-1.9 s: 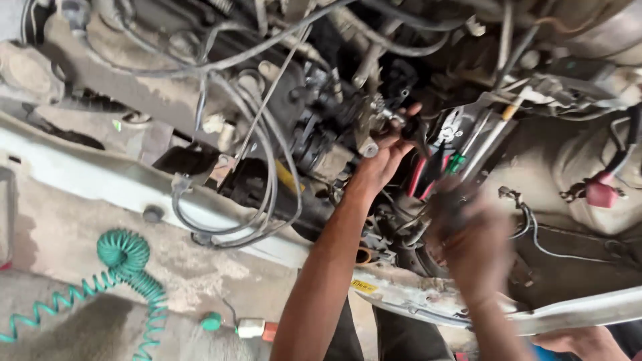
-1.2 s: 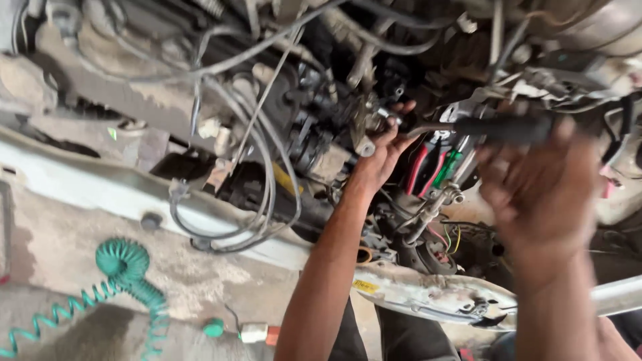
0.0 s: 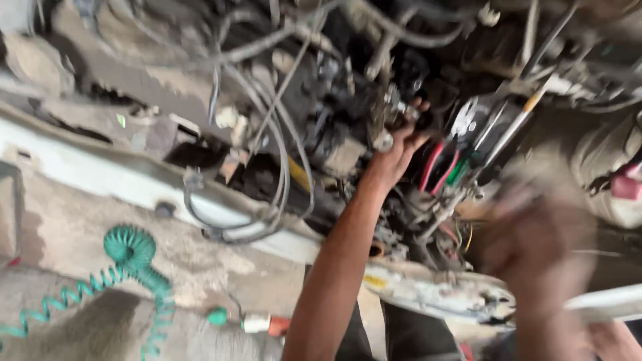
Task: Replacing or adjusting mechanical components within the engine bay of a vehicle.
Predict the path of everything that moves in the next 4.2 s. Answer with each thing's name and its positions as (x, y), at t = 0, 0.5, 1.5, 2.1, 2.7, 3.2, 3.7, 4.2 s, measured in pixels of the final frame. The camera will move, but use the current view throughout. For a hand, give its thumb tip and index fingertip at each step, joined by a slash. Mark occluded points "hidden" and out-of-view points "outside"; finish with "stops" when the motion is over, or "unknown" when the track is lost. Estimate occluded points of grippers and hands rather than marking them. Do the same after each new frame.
ratchet wrench with black grip: hidden (422, 181) (423, 176) (411, 176) (427, 174) (490, 126) (487, 122) (419, 178)
left hand: (413, 118)/(416, 108) (413, 121)/(415, 102) (421, 122)/(421, 116) (411, 117)/(420, 99) (407, 114)/(418, 101) (408, 116)/(413, 102) (414, 113)/(420, 105) (407, 111)/(418, 93)
right hand: (537, 201)/(509, 201) (426, 249)/(435, 240) (409, 254)/(409, 237) (396, 246)/(403, 230) (433, 216)/(432, 211) (526, 133)/(518, 141) (545, 117)/(538, 123) (410, 228)/(428, 223)

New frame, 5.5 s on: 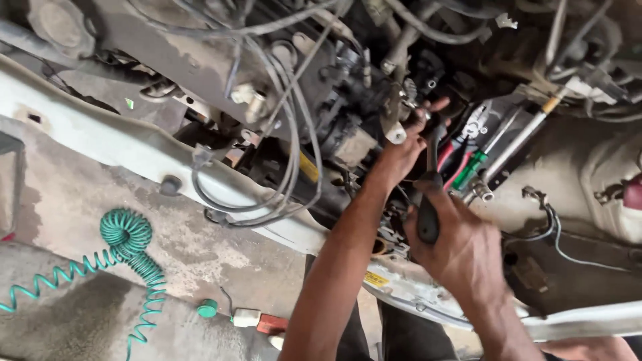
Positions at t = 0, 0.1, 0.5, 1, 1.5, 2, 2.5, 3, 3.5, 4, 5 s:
ratchet wrench with black grip: (432, 175) (436, 169) (427, 203) (535, 280) (515, 189) (477, 173) stops
long steel bolt: (418, 110) (420, 106) (419, 114) (426, 99) (416, 101) (427, 97) (424, 89) (422, 79) (420, 73) hidden hidden
left hand: (422, 110)/(432, 106) (424, 111)/(430, 106) (427, 112)/(434, 103) (436, 106)/(435, 89) (430, 107)/(423, 89) (437, 105)/(432, 83) (423, 88)/(413, 74) (432, 167)/(426, 146) (116, 62)/(81, 51) (135, 60)/(128, 56) (140, 66)/(136, 63)
right hand: (413, 208)/(425, 180) (423, 211)/(429, 186) (424, 221)/(422, 207) (571, 357)/(551, 346) (488, 222)/(495, 212) (457, 239)/(471, 207) (430, 130)/(429, 118) (430, 108)/(445, 97) (419, 97)/(441, 87) (431, 92)/(445, 78) (439, 105)/(456, 86)

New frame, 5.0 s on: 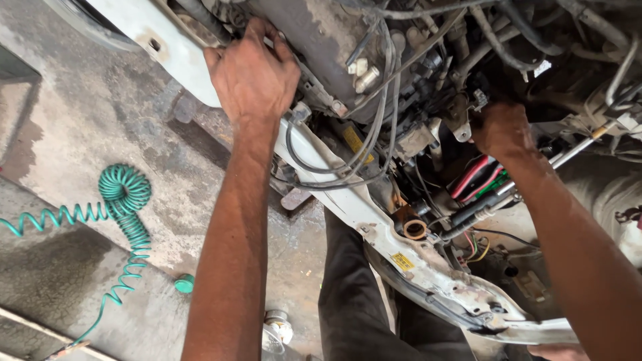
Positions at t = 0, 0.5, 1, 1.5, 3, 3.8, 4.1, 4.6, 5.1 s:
long steel bolt: hidden hidden hidden hidden (471, 125) (490, 125) (467, 127) (478, 127) (476, 129)
left hand: (277, 39)/(270, 36) (275, 38)/(269, 33) (275, 39)/(269, 33) (275, 37)/(269, 34) (283, 41)/(280, 39) (319, 76)/(309, 74) (268, 60)/(264, 57) (282, 44)/(272, 49) (284, 43)/(273, 45)
right hand: (471, 140)/(486, 128) (478, 139)/(488, 125) (480, 140)/(485, 129) (476, 133)/(491, 131) (467, 142)/(481, 128) (486, 129)/(495, 123) (465, 146)/(482, 137) (468, 142)/(485, 127) (465, 147)/(488, 135)

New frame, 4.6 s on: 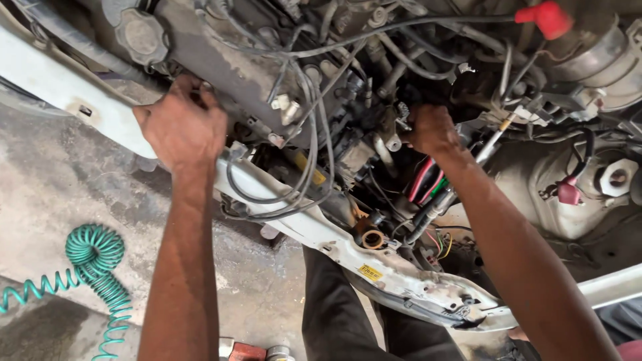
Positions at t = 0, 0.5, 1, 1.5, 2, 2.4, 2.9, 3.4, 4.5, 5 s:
long steel bolt: (404, 124) (402, 126) (401, 124) (405, 125) (409, 131) (411, 126) (413, 135) (414, 127) hidden outside
left hand: (203, 87)/(196, 92) (205, 86)/(197, 89) (207, 85)/(200, 83) (206, 85)/(196, 88) (206, 87)/(199, 84) (214, 89)/(205, 90) (219, 98)/(209, 96) (216, 93)/(208, 92) (222, 105)/(214, 104) (219, 107)/(213, 112)
right hand: (399, 139)/(411, 123) (397, 144)/(414, 130) (394, 140)/(407, 125) (411, 114)/(402, 104) (404, 121)/(402, 103) (410, 119)/(404, 111) (410, 123)/(407, 108) (409, 118)/(406, 105) (452, 127)/(454, 118) outside

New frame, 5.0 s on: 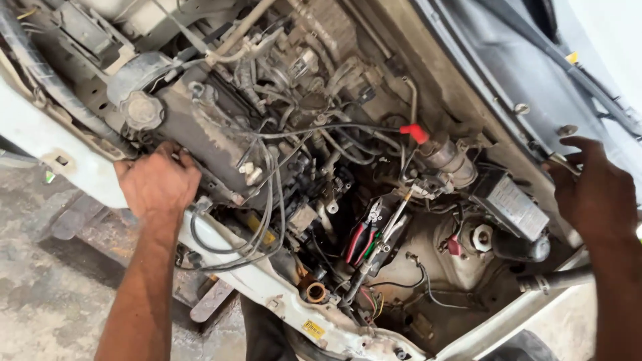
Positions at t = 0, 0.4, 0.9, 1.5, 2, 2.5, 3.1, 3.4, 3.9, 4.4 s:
long steel bolt: (565, 164) (576, 156) (574, 155) (599, 173) hidden hidden hidden hidden hidden hidden
left hand: (183, 155)/(175, 159) (183, 155)/(176, 159) (183, 152)/(177, 156) (185, 149)/(174, 151) (181, 148)/(169, 147) (182, 147)/(172, 147) (183, 145)/(172, 147) (186, 142)/(180, 144) (197, 129)/(199, 136) (192, 132)/(195, 137)
right hand: (550, 163)/(564, 146) (564, 155)/(571, 143) (555, 154)/(566, 152) (581, 174)/(589, 172) unknown

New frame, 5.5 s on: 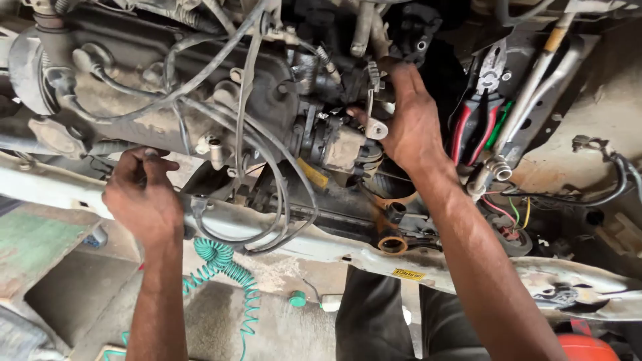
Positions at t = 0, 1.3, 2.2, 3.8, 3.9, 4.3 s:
metal engine mount bracket: (374, 103) (367, 101) (358, 85) hidden hidden outside
left hand: (147, 155)/(158, 159) (148, 156)/(159, 156) (148, 153)/(158, 152) (228, 217)/(231, 206) (296, 212)/(301, 195) (399, 96)/(412, 67)
right hand: (353, 112)/(383, 61) (355, 107)/(384, 62) (383, 95)/(394, 58) unknown

